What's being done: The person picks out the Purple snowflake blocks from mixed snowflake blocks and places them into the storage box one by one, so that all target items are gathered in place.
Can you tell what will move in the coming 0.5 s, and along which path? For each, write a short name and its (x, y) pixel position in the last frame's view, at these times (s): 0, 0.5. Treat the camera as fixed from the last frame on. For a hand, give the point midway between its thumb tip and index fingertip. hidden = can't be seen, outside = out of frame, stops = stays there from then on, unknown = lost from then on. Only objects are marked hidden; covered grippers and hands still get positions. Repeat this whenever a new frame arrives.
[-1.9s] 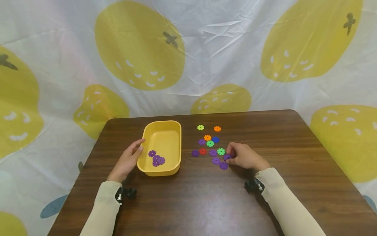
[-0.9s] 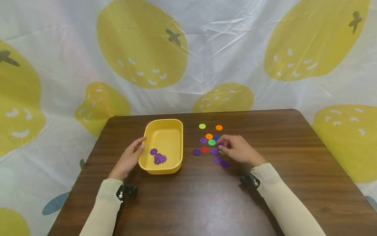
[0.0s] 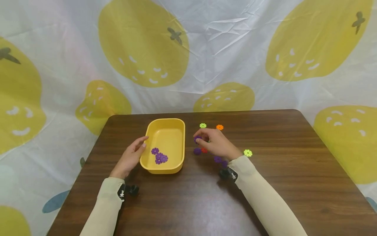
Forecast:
purple snowflake block: (198, 139) (181, 139)
right hand: (197, 138) (182, 138)

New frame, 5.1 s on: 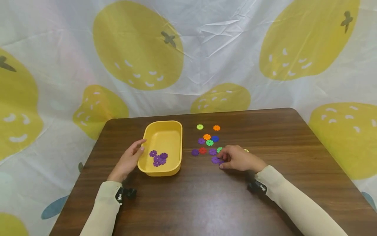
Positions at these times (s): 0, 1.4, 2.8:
purple snowflake block: (223, 165) (220, 158) (194, 140)
right hand: (219, 161) (217, 160) (190, 141)

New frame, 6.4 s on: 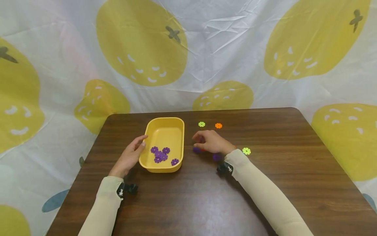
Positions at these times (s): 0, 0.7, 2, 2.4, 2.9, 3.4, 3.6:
purple snowflake block: (196, 149) (196, 149) (192, 137) (187, 136) (179, 135) (172, 136) (170, 136)
right hand: (196, 141) (197, 147) (191, 136) (187, 135) (180, 134) (174, 134) (171, 135)

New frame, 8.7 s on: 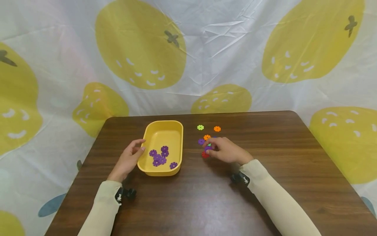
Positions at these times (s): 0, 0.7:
purple snowflake block: (208, 149) (191, 142)
right hand: (206, 149) (190, 141)

